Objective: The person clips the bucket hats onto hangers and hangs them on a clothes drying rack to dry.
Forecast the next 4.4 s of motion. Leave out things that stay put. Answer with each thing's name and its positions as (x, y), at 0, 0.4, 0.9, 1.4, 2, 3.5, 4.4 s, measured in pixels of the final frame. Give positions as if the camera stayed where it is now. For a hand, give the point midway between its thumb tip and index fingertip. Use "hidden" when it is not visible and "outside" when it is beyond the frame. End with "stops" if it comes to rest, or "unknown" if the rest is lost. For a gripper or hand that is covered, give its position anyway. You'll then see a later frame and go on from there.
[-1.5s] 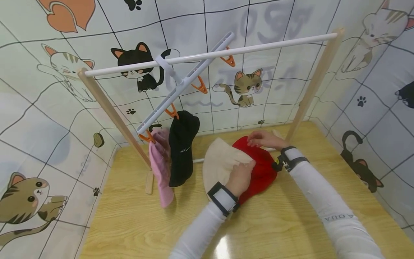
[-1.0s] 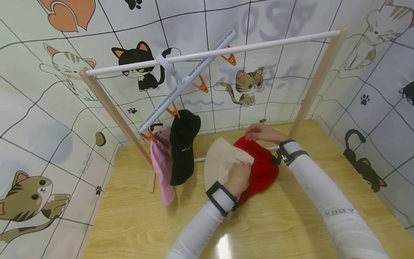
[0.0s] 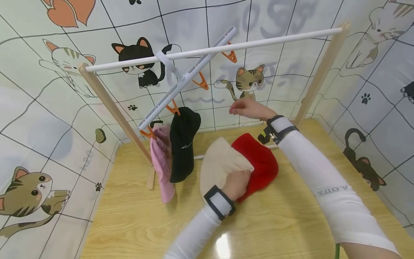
cream bucket hat: (223, 165) (223, 165) (222, 165) (223, 165) (222, 161) (224, 149) (219, 145)
white hanger with orange clips: (188, 78) (188, 78) (188, 79) (187, 83) (193, 86) (201, 86) (202, 86)
left hand: (250, 182) (249, 183) (249, 184) (249, 184) (245, 173) (222, 136) (220, 129)
right hand: (234, 112) (215, 85) (203, 75) (203, 79) (211, 84) (218, 88) (218, 92)

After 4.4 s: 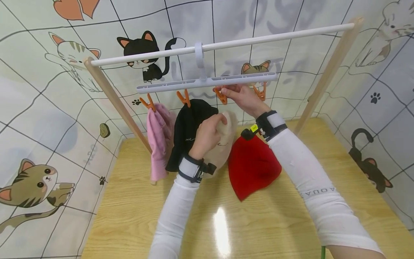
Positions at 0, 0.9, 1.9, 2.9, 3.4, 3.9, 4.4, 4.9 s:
cream bucket hat: (223, 142) (227, 134) (225, 133) (229, 135) (230, 133) (231, 133) (228, 134) (231, 132)
left hand: (224, 127) (223, 117) (219, 114) (222, 116) (221, 114) (223, 115) (223, 116) (234, 122)
right hand: (223, 89) (222, 89) (221, 89) (237, 97) (260, 102) (265, 77) (265, 80) (264, 82)

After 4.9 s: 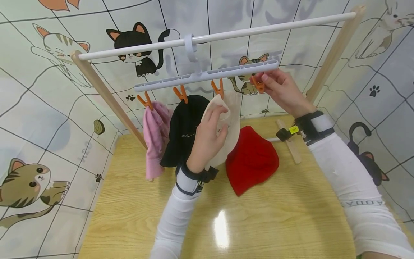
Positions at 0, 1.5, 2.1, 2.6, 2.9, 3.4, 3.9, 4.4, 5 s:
cream bucket hat: (227, 129) (213, 132) stops
red bucket hat: (250, 160) (250, 157) (252, 164) (253, 167) (253, 167) (251, 163) (252, 158) (254, 152) (251, 147)
left hand: (230, 118) (266, 183) (259, 188) (257, 188) (257, 190) (254, 180) (248, 163) (247, 153) (245, 141)
right hand: (261, 76) (258, 83) (260, 84) (260, 87) (260, 89) (260, 92) (258, 93) (258, 94) (259, 98)

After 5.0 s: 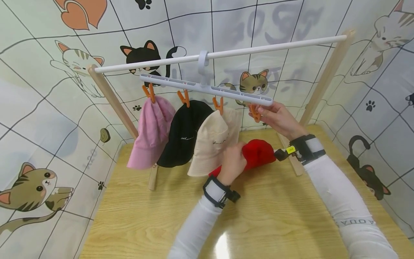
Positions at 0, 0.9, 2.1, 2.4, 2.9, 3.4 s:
red bucket hat: (252, 155) (250, 150) (255, 149) (255, 150) (255, 145) (253, 144)
left hand: (246, 150) (247, 135) (254, 130) (255, 130) (253, 127) (252, 125)

